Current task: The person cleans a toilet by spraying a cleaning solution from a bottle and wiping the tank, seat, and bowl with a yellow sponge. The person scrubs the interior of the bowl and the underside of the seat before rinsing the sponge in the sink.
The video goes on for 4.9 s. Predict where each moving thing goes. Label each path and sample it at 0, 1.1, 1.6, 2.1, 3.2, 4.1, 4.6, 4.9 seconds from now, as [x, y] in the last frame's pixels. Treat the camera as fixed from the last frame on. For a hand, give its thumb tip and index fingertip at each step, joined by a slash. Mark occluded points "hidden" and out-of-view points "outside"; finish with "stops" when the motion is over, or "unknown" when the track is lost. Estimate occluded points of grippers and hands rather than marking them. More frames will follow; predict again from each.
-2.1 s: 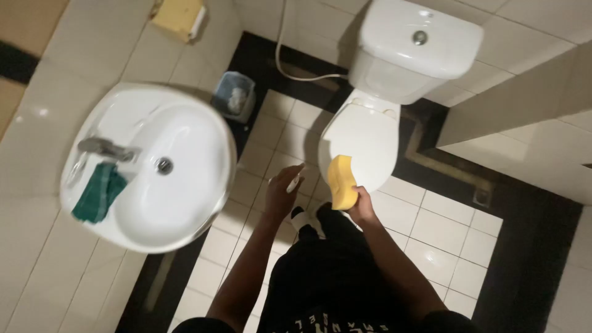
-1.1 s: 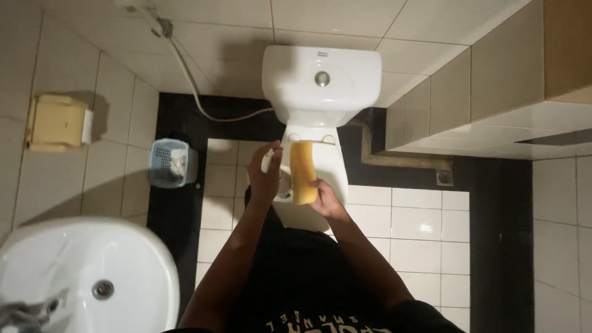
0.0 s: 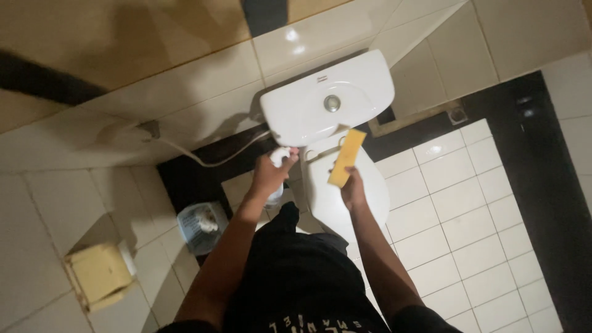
yellow sponge: [347, 158] [364, 86] [341, 81] [322, 99] [301, 117] [292, 127] [356, 117] [296, 126]
white spray bottle: [277, 176] [265, 180] [259, 182] [256, 183] [254, 179] [259, 177] [262, 180] [260, 184]
left hand: [299, 156]/[293, 158] [277, 155]/[275, 160] [272, 157]/[268, 161] [269, 155]/[266, 160] [265, 151]/[263, 156] [271, 149]/[269, 154] [271, 150]/[271, 155] [268, 154]/[267, 160]
right hand: [348, 167]/[339, 161] [359, 96]/[376, 81] [334, 94]/[351, 75] [315, 120]/[332, 94] [297, 143]/[307, 114] [286, 155]/[297, 124] [347, 132]/[363, 113] [283, 148]/[303, 121]

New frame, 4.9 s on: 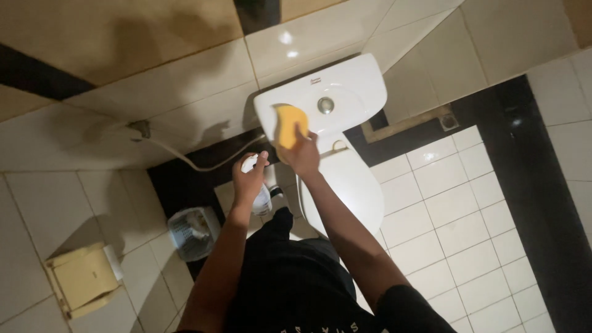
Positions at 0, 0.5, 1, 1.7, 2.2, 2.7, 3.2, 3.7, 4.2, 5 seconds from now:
yellow sponge: [290, 128] [353, 76] [337, 176] [374, 217] [390, 212] [393, 223] [373, 204] [345, 164] [344, 158] [345, 139]
white spray bottle: [258, 186] [254, 197] [284, 199] [313, 226] [344, 246] [346, 255] [331, 216] [333, 180] [335, 175] [327, 161]
left hand: [265, 155]/[264, 161] [261, 164]/[258, 169] [296, 169]/[295, 175] [316, 194]/[315, 217] [342, 217]/[344, 231] [340, 223]/[343, 232] [335, 200]/[336, 205] [339, 169]/[338, 173] [342, 170]/[342, 168] [333, 154]/[330, 156]
right hand: [279, 150]/[297, 123] [346, 100]/[361, 72] [335, 181]/[345, 172] [378, 221]/[376, 215] [394, 214]/[390, 205] [398, 224]/[395, 216] [380, 212]/[376, 200] [348, 178]/[351, 159] [350, 169]/[351, 152] [346, 147]/[351, 132]

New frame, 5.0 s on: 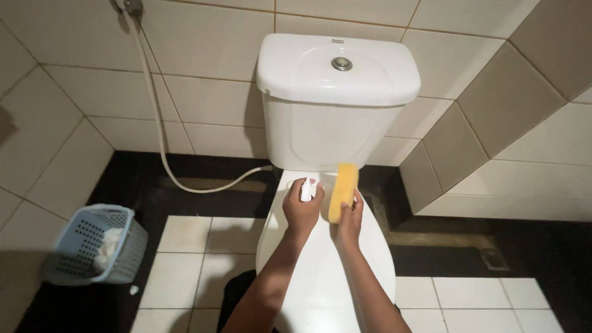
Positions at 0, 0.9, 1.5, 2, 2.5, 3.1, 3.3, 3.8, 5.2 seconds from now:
yellow sponge: [343, 192] [311, 131] [276, 129] [266, 129] [375, 146] [340, 172] [337, 173] [332, 173] [360, 169]
white spray bottle: [307, 191] [307, 191] [303, 192] [304, 191] [303, 197] [305, 203] stops
left hand: [320, 185]/[313, 185] [313, 185]/[309, 180] [312, 185]/[305, 179] [311, 186]/[304, 178] [311, 193]/[304, 184] [313, 197]/[307, 189] stops
right hand: [341, 203]/[353, 189] [310, 138]/[315, 148] [290, 146]/[273, 136] [281, 146]/[268, 137] [357, 154]/[389, 152] [326, 189]/[349, 174] [323, 191]/[344, 177] [327, 193]/[337, 178] [341, 173]/[367, 172]

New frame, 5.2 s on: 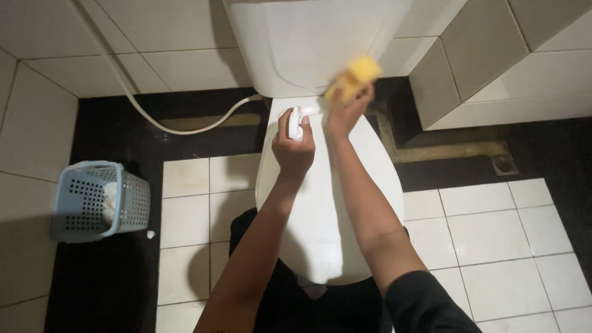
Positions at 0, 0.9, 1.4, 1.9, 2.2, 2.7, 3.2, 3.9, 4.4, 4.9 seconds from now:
yellow sponge: [354, 80] [344, 112] [324, 126] [324, 174] [332, 172] [341, 165] [288, 155] [362, 160] [349, 164] [326, 215]
white spray bottle: [295, 127] [298, 124] [265, 178] [242, 228] [252, 205] [244, 221] [235, 231] [254, 231] [252, 235] [238, 238]
left hand: [305, 119]/[296, 109] [311, 121]/[298, 109] [282, 165]/[274, 154] [269, 198]/[265, 190] [284, 174]/[272, 181] [276, 191]/[266, 199] [259, 197]/[258, 201] [278, 199]/[274, 209] [280, 207]/[273, 220] [265, 206]/[262, 222]
right hand: [332, 87]/[363, 81] [343, 130]/[355, 107] [320, 144]/[337, 126] [320, 192]/[333, 169] [328, 187]/[342, 167] [338, 181]/[352, 163] [293, 171]/[300, 150] [359, 174]/[374, 159] [348, 182]/[359, 162] [330, 233]/[333, 209]

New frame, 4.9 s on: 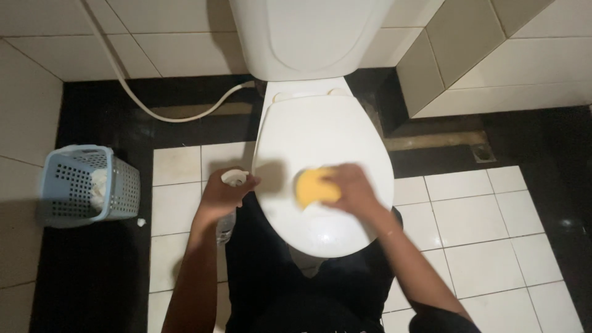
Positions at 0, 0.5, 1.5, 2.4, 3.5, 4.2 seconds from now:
yellow sponge: [316, 187] [264, 203] [367, 164] [342, 188] [364, 227] [332, 174]
white spray bottle: [228, 206] [220, 204] [285, 150] [285, 161] [256, 234] [267, 206]
left hand: [255, 176]/[252, 191] [243, 169]/[244, 175] [320, 136]/[314, 137] [305, 149]/[297, 155] [282, 212]/[272, 228] [281, 182]/[281, 195]
right hand: [320, 204]/[324, 181] [266, 218]/[265, 196] [362, 180]/[375, 160] [338, 204]/[354, 189] [356, 244]/[382, 227] [327, 184]/[342, 168]

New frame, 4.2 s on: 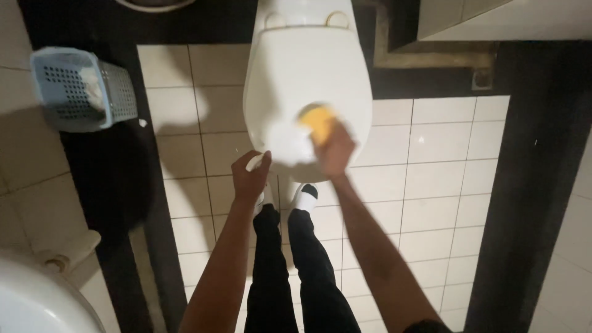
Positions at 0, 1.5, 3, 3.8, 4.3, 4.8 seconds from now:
yellow sponge: [318, 124] [335, 171] [335, 176] [342, 183] [385, 84] [349, 66]
white spray bottle: [259, 180] [277, 178] [260, 211] [257, 212] [213, 135] [193, 11]
white toilet lid: [308, 103] [308, 103] [308, 103] [309, 109] [317, 31] outside
left hand: [272, 158]/[271, 171] [286, 172]/[284, 166] [290, 179]/[285, 161] [300, 186]/[295, 170] [288, 64]/[275, 46] outside
right hand: [313, 132]/[328, 120] [330, 170]/[353, 176] [339, 171]/[331, 168] [345, 182]/[342, 170] [392, 84]/[381, 65] [362, 52]/[351, 51]

